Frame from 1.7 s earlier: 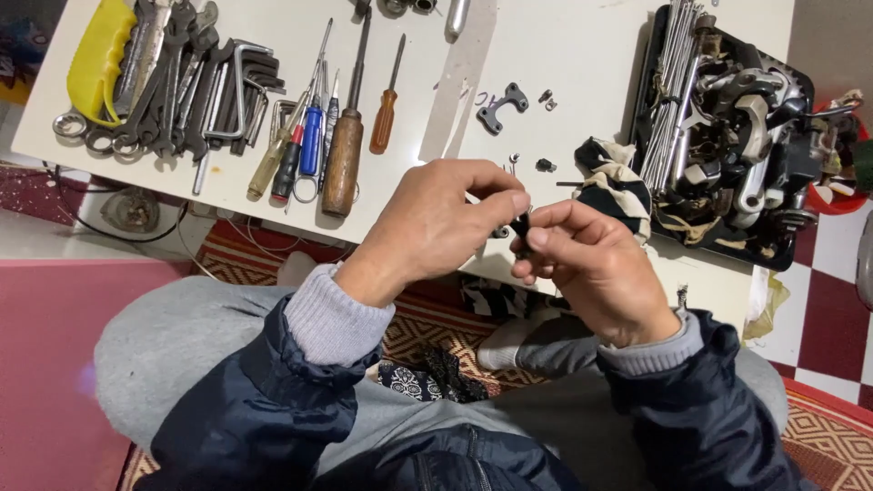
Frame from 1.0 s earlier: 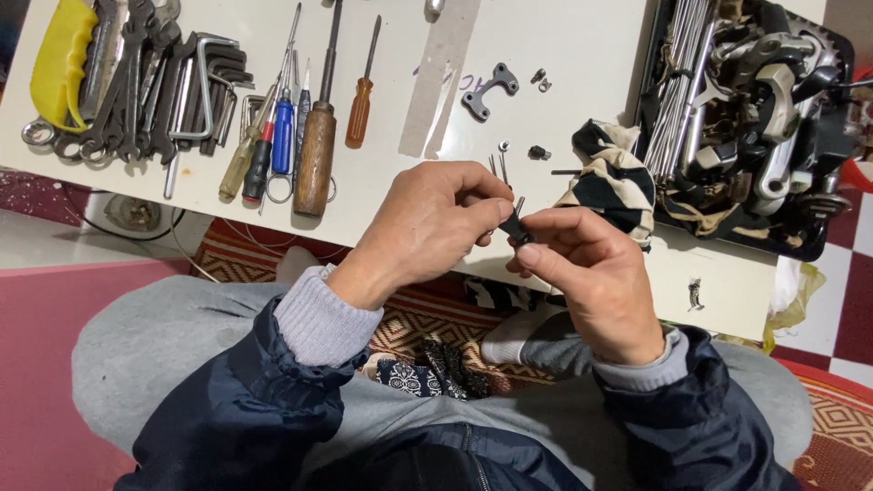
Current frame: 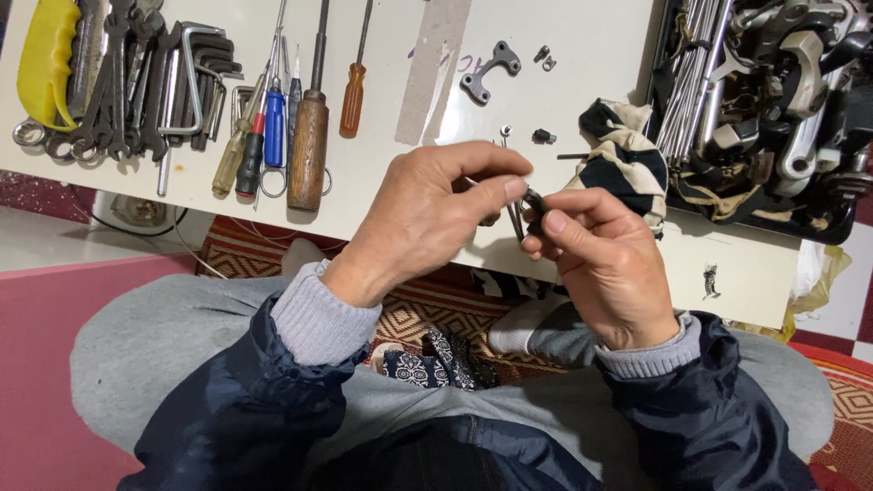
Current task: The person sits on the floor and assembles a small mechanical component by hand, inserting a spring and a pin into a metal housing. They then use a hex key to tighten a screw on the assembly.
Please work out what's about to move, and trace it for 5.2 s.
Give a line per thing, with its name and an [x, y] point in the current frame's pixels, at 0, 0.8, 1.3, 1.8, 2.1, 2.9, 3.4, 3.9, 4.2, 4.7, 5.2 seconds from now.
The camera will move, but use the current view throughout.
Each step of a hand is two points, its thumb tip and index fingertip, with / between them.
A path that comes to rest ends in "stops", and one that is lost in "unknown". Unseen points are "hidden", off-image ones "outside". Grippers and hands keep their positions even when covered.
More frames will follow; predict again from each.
dark metal housing with springs: hidden [485, 193] [488, 193] [496, 199] [500, 199] [502, 200] [506, 200] [513, 195] stops
left hand: [520, 186]/[530, 172] [491, 246]/[480, 159] [488, 236]/[483, 163] [503, 234]/[496, 161] [499, 236]/[501, 164] [497, 236]/[500, 162] [520, 245]/[512, 169] [535, 233]/[521, 171] [527, 213]/[520, 170] stops
right hand: [550, 220]/[547, 203] [550, 207]/[537, 200] [552, 208]/[540, 205] [547, 209]/[543, 198] [541, 213]/[554, 185] [535, 212]/[549, 189] [555, 209]/[554, 193] [554, 206]/[547, 192] stops

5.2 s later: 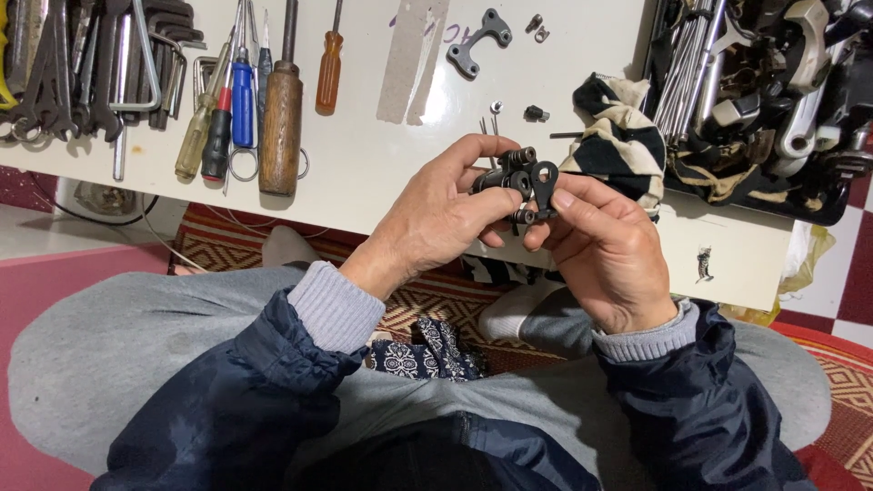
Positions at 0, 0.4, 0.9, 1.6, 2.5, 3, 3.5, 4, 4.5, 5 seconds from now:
left hand: [520, 199]/[518, 152] [523, 182]/[520, 153] [518, 177]/[513, 150] stops
right hand: [558, 194]/[539, 180] [559, 195]/[545, 180] [555, 197]/[553, 178] [539, 201]/[545, 181] stops

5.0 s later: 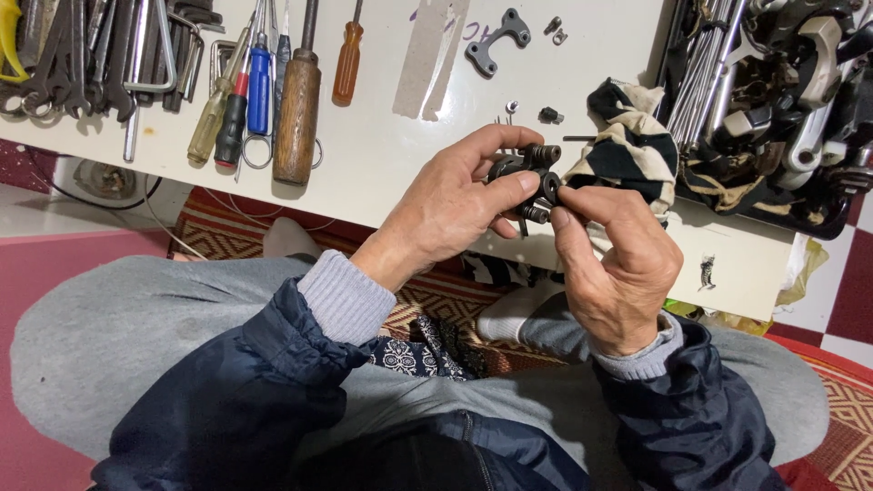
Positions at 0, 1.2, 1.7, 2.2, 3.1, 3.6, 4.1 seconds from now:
small black lever arm with hole: [551, 187] [546, 189] [536, 193] [537, 196] [505, 194] [488, 184] [472, 184]
dark metal housing with springs: [529, 181] [525, 183] [521, 189] [523, 192] [492, 186] [481, 181] [464, 181]
left hand: [535, 178]/[538, 142] [538, 169]/[532, 145] [525, 171]/[525, 153] [526, 175]/[526, 157] [504, 179]/[498, 153] [473, 167]/[479, 144] [447, 166]/[458, 144]
right hand: [558, 202]/[562, 188] [553, 208]/[562, 179] [546, 206]/[553, 181] [547, 207]/[553, 185] [516, 201]/[519, 183] [501, 196]/[503, 175] [484, 193]/[486, 172]

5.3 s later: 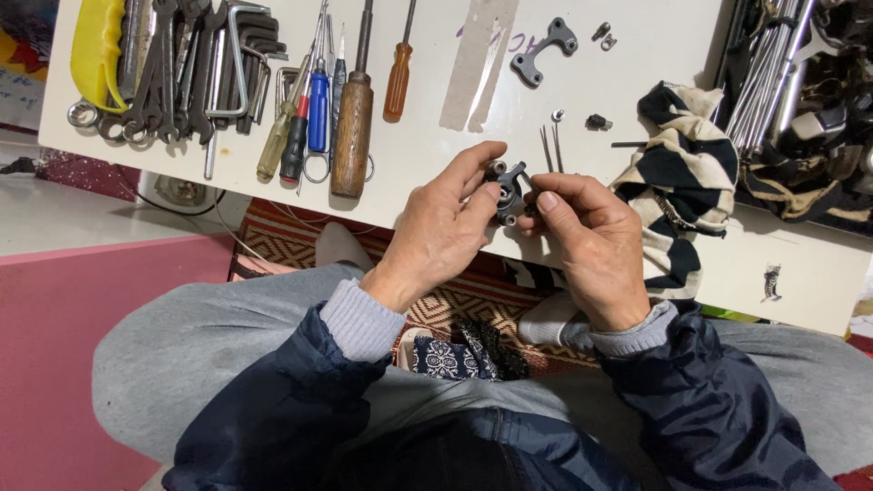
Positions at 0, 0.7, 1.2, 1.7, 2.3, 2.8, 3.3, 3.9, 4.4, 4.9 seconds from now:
small black lever arm with hole: [532, 190] [535, 189] [535, 187] [535, 187] [536, 188] [536, 188] [535, 187] [535, 186] [527, 191] [513, 196]
left hand: [494, 189]/[502, 148] [502, 200]/[513, 174] [498, 198]/[517, 171] [497, 199]/[517, 173] [497, 199]/[516, 178] [496, 197]/[515, 176] [499, 198]/[514, 175] [495, 192]/[516, 163] [484, 194]/[507, 174] [490, 194]/[506, 178]
right hand: [545, 195]/[537, 179] [552, 192]/[544, 175] [553, 190]/[547, 174] [552, 189]/[547, 173] [551, 191]/[544, 174] [553, 194]/[548, 175] [551, 192]/[547, 173] [553, 191]/[550, 175] [543, 198]/[540, 179] [527, 206]/[531, 176]

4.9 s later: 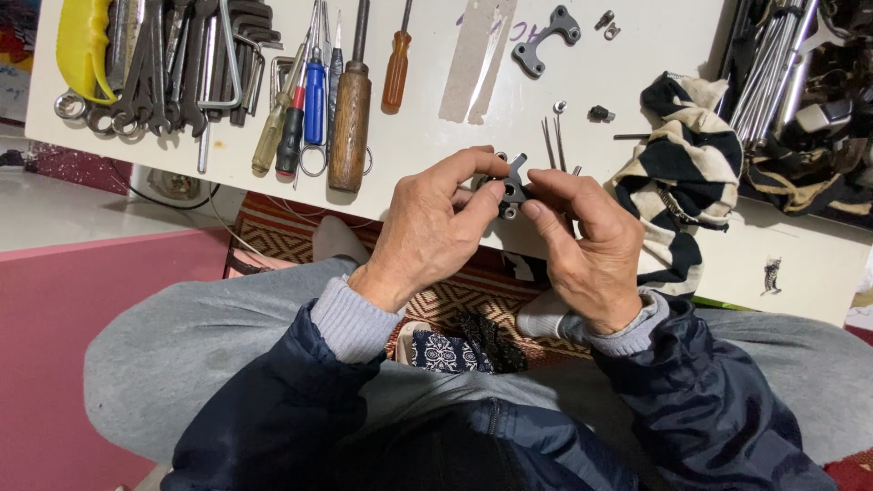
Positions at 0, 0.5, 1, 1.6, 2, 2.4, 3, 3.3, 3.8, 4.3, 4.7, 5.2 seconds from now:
small black lever arm with hole: [516, 188] [511, 189] [510, 187] [511, 187] [510, 189] [510, 189] [522, 185] [533, 183] [530, 188] [531, 187] [517, 189] [514, 190]
right hand: [529, 198]/[534, 168] [524, 198]/[532, 172] [524, 195]/[531, 170] [526, 194]/[532, 171] [523, 198]/[532, 172] [525, 196]/[531, 172] [536, 194]/[536, 167] [548, 189]/[537, 177] [547, 193]/[533, 186] [546, 193]/[542, 182] [532, 198]/[539, 177] [528, 201]/[539, 180]

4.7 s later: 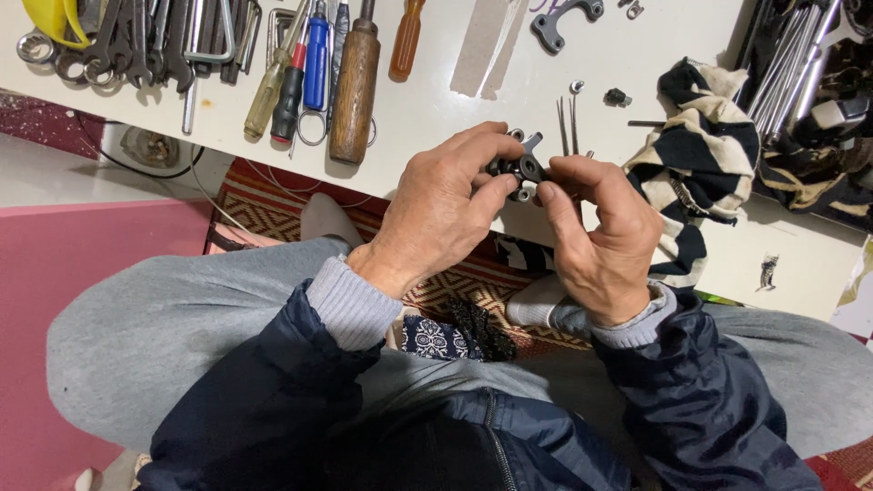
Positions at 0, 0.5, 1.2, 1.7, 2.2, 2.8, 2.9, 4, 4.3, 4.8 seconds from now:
right hand: [547, 179]/[557, 158] [543, 182]/[557, 160] [542, 177]/[555, 157] [543, 177]/[555, 157] [542, 178]/[553, 159] [541, 178]/[549, 157] [540, 178]/[550, 157] [540, 176]/[537, 157] [539, 177]/[536, 161] [541, 175]/[536, 164]

